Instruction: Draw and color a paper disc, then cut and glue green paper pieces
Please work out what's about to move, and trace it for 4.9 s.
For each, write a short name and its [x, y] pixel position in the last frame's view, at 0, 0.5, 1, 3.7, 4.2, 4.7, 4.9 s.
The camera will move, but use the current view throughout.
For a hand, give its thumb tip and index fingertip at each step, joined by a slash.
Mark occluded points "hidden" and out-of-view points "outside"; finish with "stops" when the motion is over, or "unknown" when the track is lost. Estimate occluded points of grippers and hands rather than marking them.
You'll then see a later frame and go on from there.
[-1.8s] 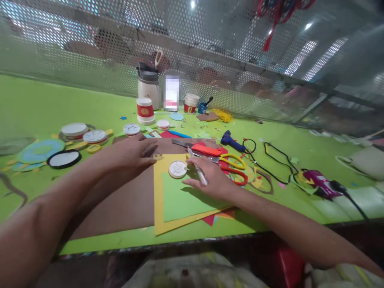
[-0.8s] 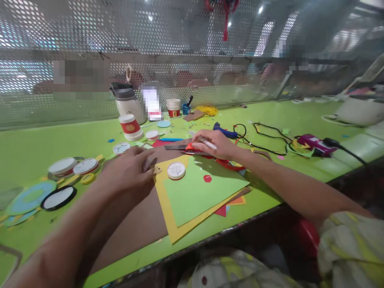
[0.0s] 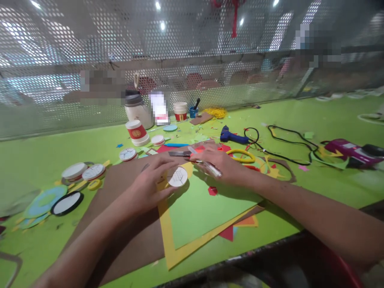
clear white pen: [206, 162] [208, 156] [212, 154] [186, 169] stops
small blue paint jar: [194, 113] [194, 113] [194, 113] hidden [184, 131] stops
black marker with blue-painted tip: [197, 105] [197, 105] [197, 105] hidden [180, 118] stops
small brown cardboard piece: [201, 119] [201, 119] [201, 119] [201, 119] [242, 125] [243, 100] [247, 257]
left hand: [178, 185]/[181, 166] [185, 197]/[175, 181] [182, 193]/[179, 179] [178, 188]/[177, 178] unknown
right hand: [199, 166]/[189, 162] [206, 156]/[195, 154] [222, 153]/[202, 150] unknown

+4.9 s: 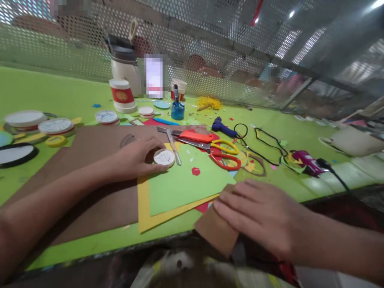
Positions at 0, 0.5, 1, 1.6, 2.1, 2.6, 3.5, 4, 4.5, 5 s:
white paper disc with drawn pattern: [164, 158] [164, 157] [163, 157] [164, 157] [164, 157] [162, 158] [159, 160] [159, 159] [162, 159] [166, 167]
black marker with blue-painted tip: [176, 94] [176, 94] [176, 94] [176, 94] [176, 94] [176, 94] [173, 98] [180, 97] [207, 92] [200, 132]
small brown cardboard piece: [219, 226] [192, 228] [194, 249] [198, 228] [195, 218] hidden hidden hidden hidden hidden
right hand: [237, 223]/[216, 212] [208, 225]/[206, 227] [205, 246]/[199, 204] [203, 213]/[194, 180] [208, 212]/[204, 184] [214, 191]/[208, 175] [169, 95]/[170, 95] [175, 91]/[176, 91] [212, 84]/[214, 87] [210, 125]/[202, 127]

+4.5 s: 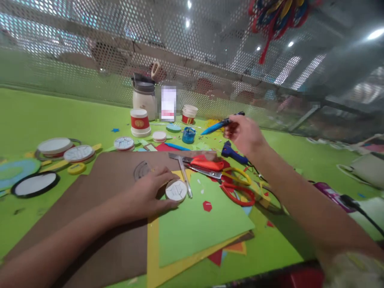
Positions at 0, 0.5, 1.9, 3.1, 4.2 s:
white paper disc with drawn pattern: [176, 190] [179, 199] stops
black marker with blue-painted tip: [222, 124] [217, 171] [202, 186] stops
left hand: [177, 203]/[180, 185] [181, 216]/[182, 191] [180, 210]/[181, 192] stops
right hand: [227, 117]/[229, 121] [229, 165]/[220, 165] [201, 195]/[198, 186] [201, 198]/[197, 190] [203, 197]/[199, 191]

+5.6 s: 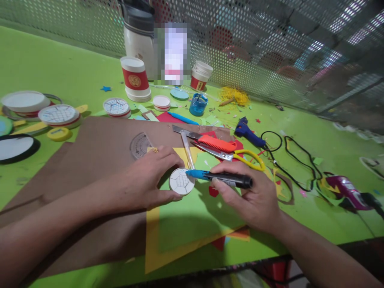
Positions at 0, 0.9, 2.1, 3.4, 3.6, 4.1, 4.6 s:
black marker with blue-painted tip: [219, 178] [217, 177] [227, 178] [221, 181] [221, 178] stops
right hand: [215, 184]/[213, 177] [213, 184]/[211, 176] [221, 180]/[220, 176] [215, 187]/[213, 180] stops

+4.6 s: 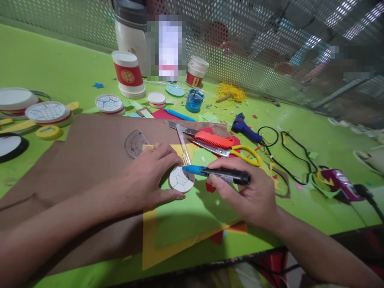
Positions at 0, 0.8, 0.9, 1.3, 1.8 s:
black marker with blue-painted tip: [217, 173] [253, 102] [247, 82] [198, 88] hidden
left hand: [183, 193]/[182, 168] [173, 193]/[180, 169] [172, 193]/[180, 169] [169, 189]/[178, 172] [172, 186]/[179, 170]
right hand: [211, 180]/[208, 172] [250, 96]/[246, 102] [245, 72]/[240, 81] [191, 81]/[193, 80] unknown

